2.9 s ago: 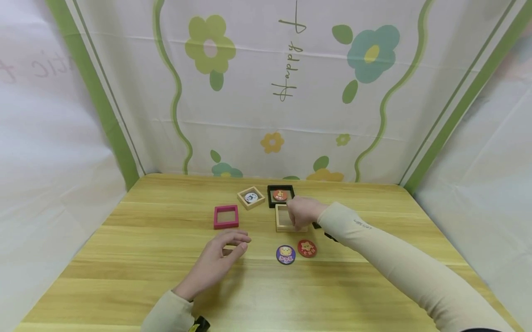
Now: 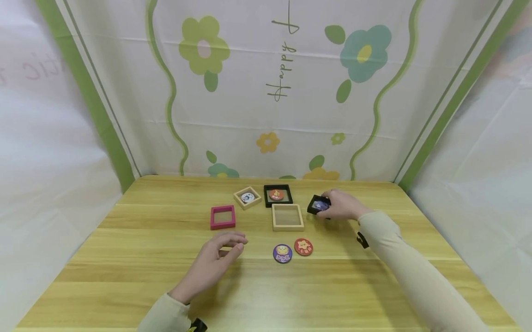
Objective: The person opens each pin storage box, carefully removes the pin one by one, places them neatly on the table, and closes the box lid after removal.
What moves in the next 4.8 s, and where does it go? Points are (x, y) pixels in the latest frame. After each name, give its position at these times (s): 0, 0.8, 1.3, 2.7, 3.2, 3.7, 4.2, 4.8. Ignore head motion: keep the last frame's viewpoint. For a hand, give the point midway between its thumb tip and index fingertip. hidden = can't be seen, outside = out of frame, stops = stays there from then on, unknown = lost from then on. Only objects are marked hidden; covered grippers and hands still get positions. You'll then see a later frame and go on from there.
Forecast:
small black square pin box: (320, 206) (314, 202) (299, 215) (258, 243) stops
round blue pin badge: (320, 206) (315, 202) (299, 215) (258, 243) (255, 242) hidden hidden hidden
left hand: (245, 246) (244, 246) (242, 244) (250, 245) (250, 244) (254, 250) (256, 253) (258, 255)
right hand: (321, 207) (312, 205) (296, 215) (259, 240) stops

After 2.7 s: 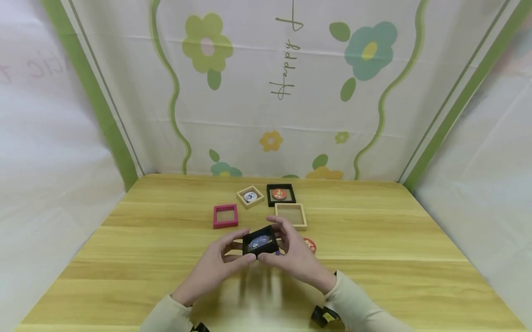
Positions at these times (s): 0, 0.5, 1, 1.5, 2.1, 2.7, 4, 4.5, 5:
left hand: (252, 244) (252, 243) (256, 249) (258, 252) (260, 254) (259, 253) (254, 244) stops

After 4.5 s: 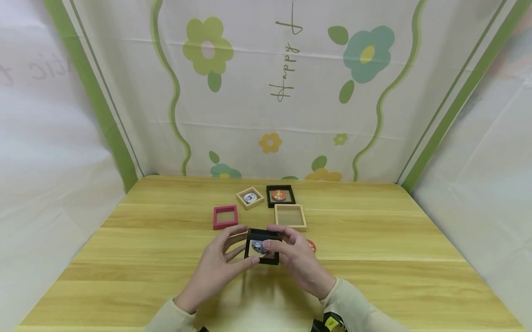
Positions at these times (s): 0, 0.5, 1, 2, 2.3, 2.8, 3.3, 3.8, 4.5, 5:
small black square pin box: (263, 246) (263, 246) (264, 247) (258, 256) (258, 256) (257, 257) (257, 258) (258, 257) (259, 257) (261, 254)
round blue pin badge: (261, 246) (263, 245) (264, 246) (261, 256) stops
left hand: (253, 244) (254, 247) (258, 254) (256, 254) (257, 255) (258, 258) (259, 258) (258, 261) stops

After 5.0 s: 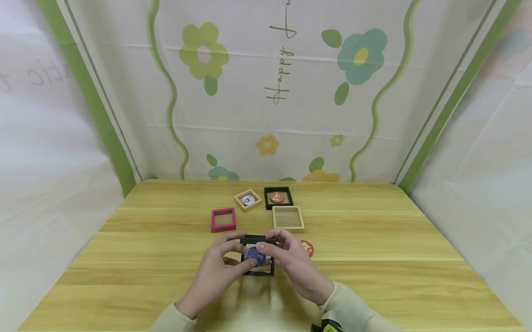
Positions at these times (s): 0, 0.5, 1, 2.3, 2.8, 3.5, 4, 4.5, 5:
small black square pin box: (258, 255) (260, 254) (261, 251) (271, 239) (278, 232) (290, 227) (297, 222) (301, 218) (305, 215)
round blue pin badge: (255, 256) (252, 252) (251, 250) (248, 246) (247, 244) (248, 244) (252, 241) (254, 236) (260, 245)
left hand: (252, 263) (250, 260) (249, 258) (249, 254) (247, 252) (247, 251) (252, 247) (256, 240) (262, 252)
right hand: (261, 243) (262, 241) (264, 239) (274, 231) (281, 225) (294, 219) (301, 215) (306, 209) (310, 206)

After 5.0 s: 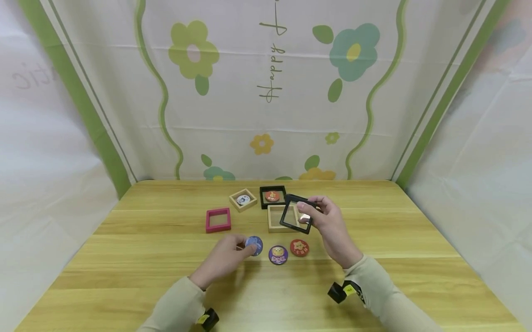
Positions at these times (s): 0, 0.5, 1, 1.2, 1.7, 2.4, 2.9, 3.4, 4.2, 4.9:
small black square pin box: (298, 214) (297, 214) (297, 215) (297, 214) (296, 215) (296, 214) (298, 214) (301, 212) (311, 205) (314, 212)
round blue pin badge: (254, 245) (256, 249) (256, 250) (256, 252) stops
left hand: (255, 252) (255, 258) (256, 260) (256, 261) (256, 266) (255, 265) (247, 249) (242, 251) (250, 235) (250, 236)
right hand: (303, 205) (302, 205) (302, 205) (302, 205) (301, 206) (302, 205) (303, 205) (307, 202) (318, 196) (315, 202)

